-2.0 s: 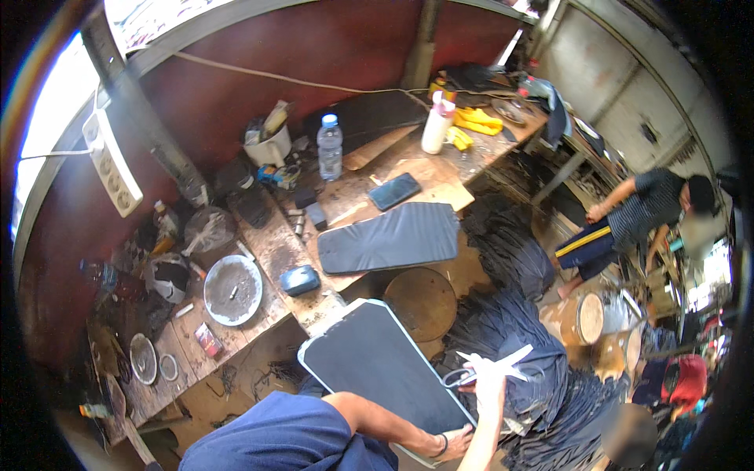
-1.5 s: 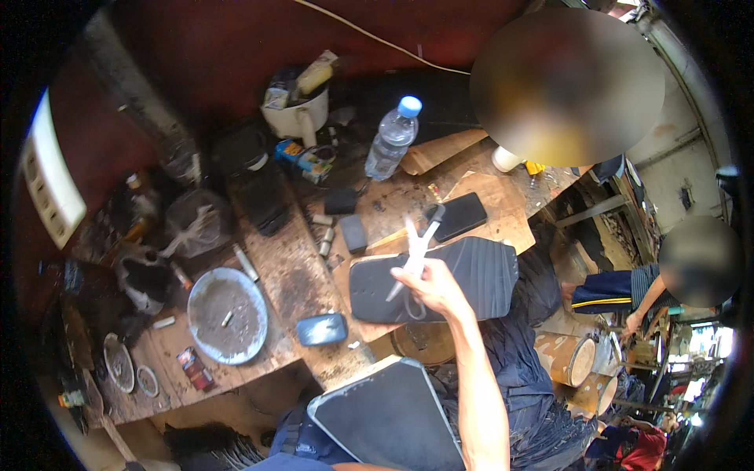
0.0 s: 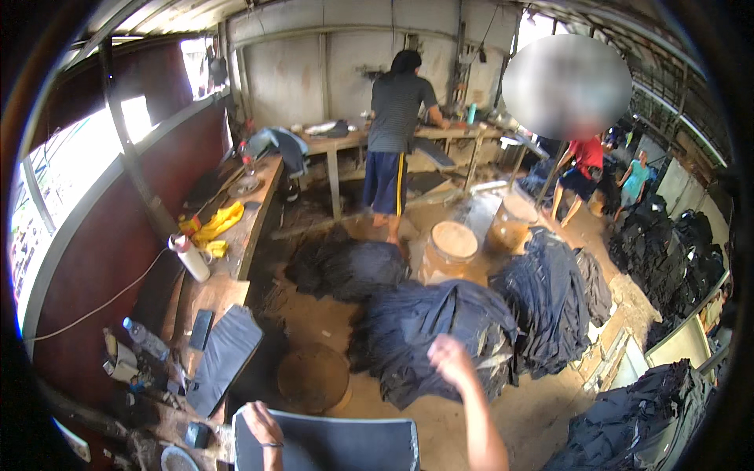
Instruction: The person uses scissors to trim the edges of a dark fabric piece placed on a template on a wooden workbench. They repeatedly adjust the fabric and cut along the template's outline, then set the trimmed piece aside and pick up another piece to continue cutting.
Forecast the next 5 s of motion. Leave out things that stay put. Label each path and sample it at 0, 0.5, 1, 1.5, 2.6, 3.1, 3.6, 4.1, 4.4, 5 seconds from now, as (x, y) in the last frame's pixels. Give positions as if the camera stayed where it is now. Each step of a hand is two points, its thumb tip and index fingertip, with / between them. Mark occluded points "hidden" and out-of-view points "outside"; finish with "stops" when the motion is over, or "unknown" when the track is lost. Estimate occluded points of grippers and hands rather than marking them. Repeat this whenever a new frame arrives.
dark board with white edging: (330, 445) (313, 450) (295, 451) (304, 440) hidden hidden hidden hidden hidden hidden
red and black screwdriver: hidden hidden hidden hidden hidden hidden hidden hidden (457, 134) (432, 181)
left hand: (263, 406)/(260, 407) (232, 407)/(234, 410) (180, 403)/(175, 399) (183, 406)/(173, 405) (331, 415)/(322, 424) (324, 267)/(319, 274) (334, 244)/(330, 250) (342, 229)/(341, 238) (352, 225)/(346, 231) (357, 229)/(351, 232)
right hand: (433, 346)/(437, 339) (364, 395)/(365, 385) (358, 422)/(367, 407) (347, 429)/(357, 414) (424, 319)/(426, 322) (410, 258)/(414, 264) (444, 185)/(445, 188) (462, 152)/(459, 161) (470, 150)/(467, 159) (429, 183)/(432, 191)

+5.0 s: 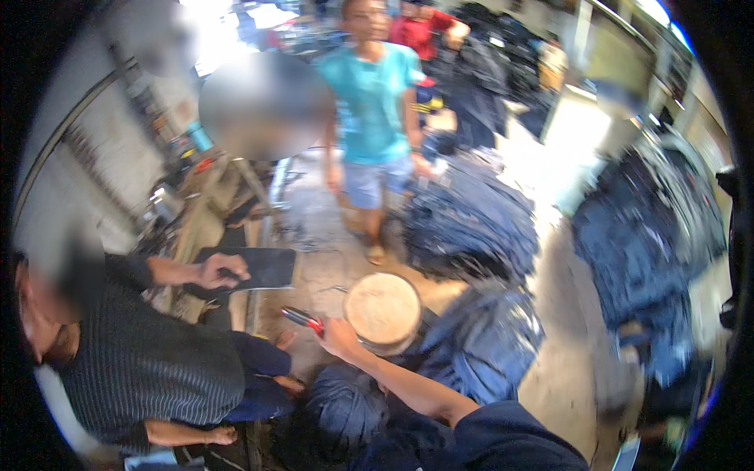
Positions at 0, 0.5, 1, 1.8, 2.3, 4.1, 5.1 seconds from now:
red and black screwdriver: (306, 320) (535, 430) (623, 425) outside outside hidden outside
left hand: (320, 437)/(320, 442) (403, 431)/(402, 428) (635, 428)/(635, 418) outside outside unknown
right hand: (314, 331)/(326, 330) (523, 435)/(525, 432) (603, 432)/(607, 429) outside outside unknown

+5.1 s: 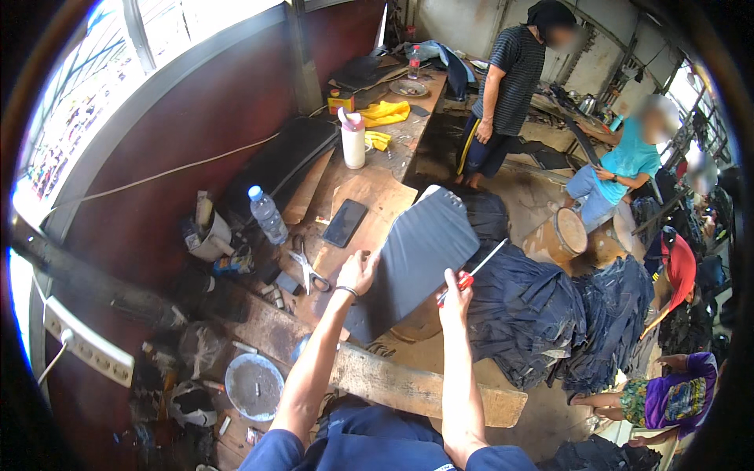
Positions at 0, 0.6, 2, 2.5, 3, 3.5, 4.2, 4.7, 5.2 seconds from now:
wrinkled dark fabric-covered template: (412, 259) (472, 355) (444, 403) (446, 399) (447, 399) (448, 396) (450, 396) (462, 397) (460, 395)
red and black screwdriver: (464, 281) (519, 330) (514, 437) (518, 428) (517, 427) (520, 418) (521, 419) (462, 438) (467, 434)
left hand: (380, 257)/(368, 255) (447, 364)/(441, 349) (376, 422)/(367, 376) (379, 419)/(365, 375) (380, 417)/(366, 374) (383, 416)/(364, 376) (381, 415)/(364, 374) (430, 385)/(431, 353) (440, 379)/(430, 345)
right hand: (448, 271)/(453, 274) (501, 335)/(507, 321) (505, 428)/(511, 425) (510, 421)/(515, 419) (510, 419)/(514, 419) (513, 411)/(516, 411) (516, 410)/(519, 410) (456, 428)/(450, 428) (465, 423)/(462, 422)

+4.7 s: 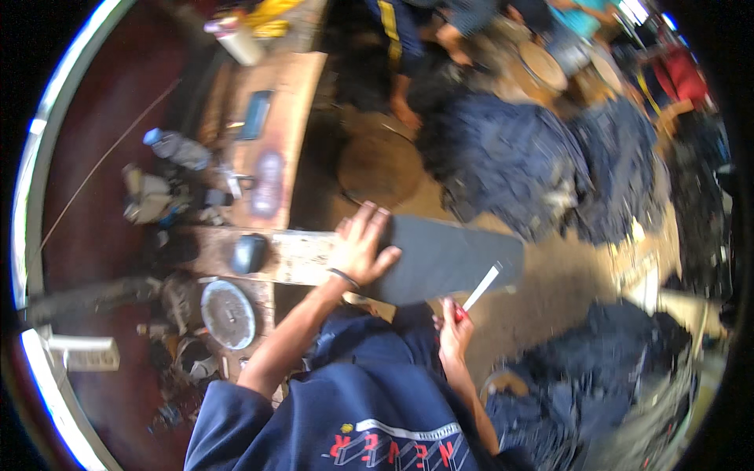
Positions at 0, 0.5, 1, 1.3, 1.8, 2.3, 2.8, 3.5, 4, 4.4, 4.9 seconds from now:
dark board with white edging: hidden (184, 102) (184, 102) (184, 102) (184, 102) (184, 102) (189, 101) (173, 88) (164, 89) (166, 88) (176, 87)
wrinkled dark fabric-covered template: (436, 259) (436, 257) (429, 254) (419, 262) stops
red and black screwdriver: (461, 312) (467, 306) (475, 287) (427, 260) (400, 178) (271, 100) (225, 110) (238, 96) (237, 73) (200, 90) (185, 109)
brown plywood template: hidden (212, 105) (212, 105) (212, 105) (212, 105) (212, 105) (220, 94) (209, 106) (215, 77) (191, 94) (186, 100)
left hand: (394, 252)/(382, 213) (405, 243)/(382, 205) (389, 233)/(377, 210) (339, 231)/(333, 212) (128, 150)/(132, 141) (166, 83)/(167, 81) (207, 131)/(190, 113) (170, 118)/(165, 109) (161, 117)/(160, 111) (166, 116)/(161, 106) (173, 123)/(166, 111)
right hand: (449, 301)/(445, 302) (461, 292)/(458, 292) (461, 278)/(467, 275) (407, 257)/(419, 238) (392, 163)/(393, 174) (253, 108)/(262, 109) (210, 105)/(216, 108) (226, 99)/(236, 90) (224, 82)/(230, 78) (191, 99)/(198, 95) (175, 114)/(177, 118)

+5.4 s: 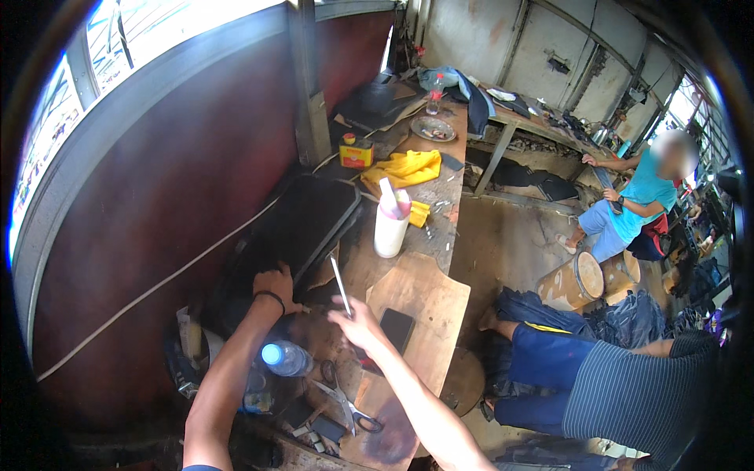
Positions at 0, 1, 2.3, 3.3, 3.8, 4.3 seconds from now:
red and black screwdriver: (352, 320) (533, 449) (529, 469) (525, 282) (443, 129) (401, 103)
left hand: (298, 308)/(280, 263) (449, 388)/(442, 340) outside outside (485, 262)/(464, 266) (379, 114)/(348, 109)
right hand: (331, 315)/(334, 301) (520, 458)/(529, 452) outside/(521, 456) (520, 294)/(512, 288) (433, 130)/(434, 129) (396, 105)/(409, 99)

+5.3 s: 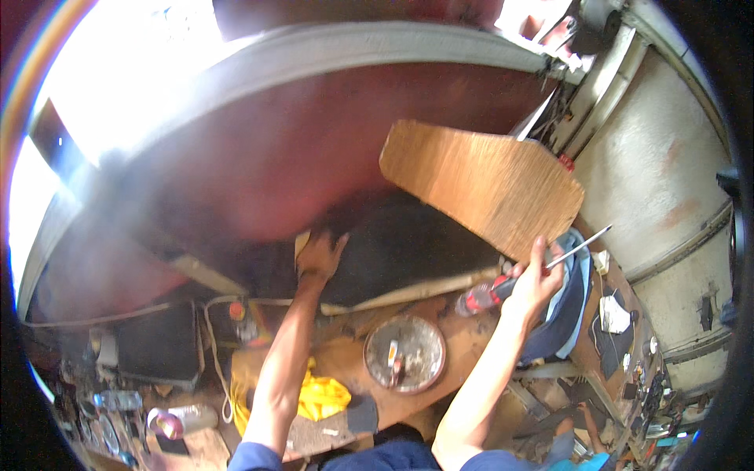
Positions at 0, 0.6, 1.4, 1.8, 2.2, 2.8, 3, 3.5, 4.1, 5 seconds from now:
red and black screwdriver: (536, 272) (394, 392) outside outside outside outside outside outside outside outside
light tapered plywood template: (485, 188) (272, 451) outside outside outside outside (220, 459) (213, 456) (213, 456) hidden
left hand: (344, 236)/(326, 236) (253, 468)/(258, 468) outside outside outside outside outside outside outside outside
right hand: (543, 235)/(543, 239) (366, 394)/(372, 384) outside outside outside outside (279, 462)/(281, 465) outside/(298, 470) outside outside

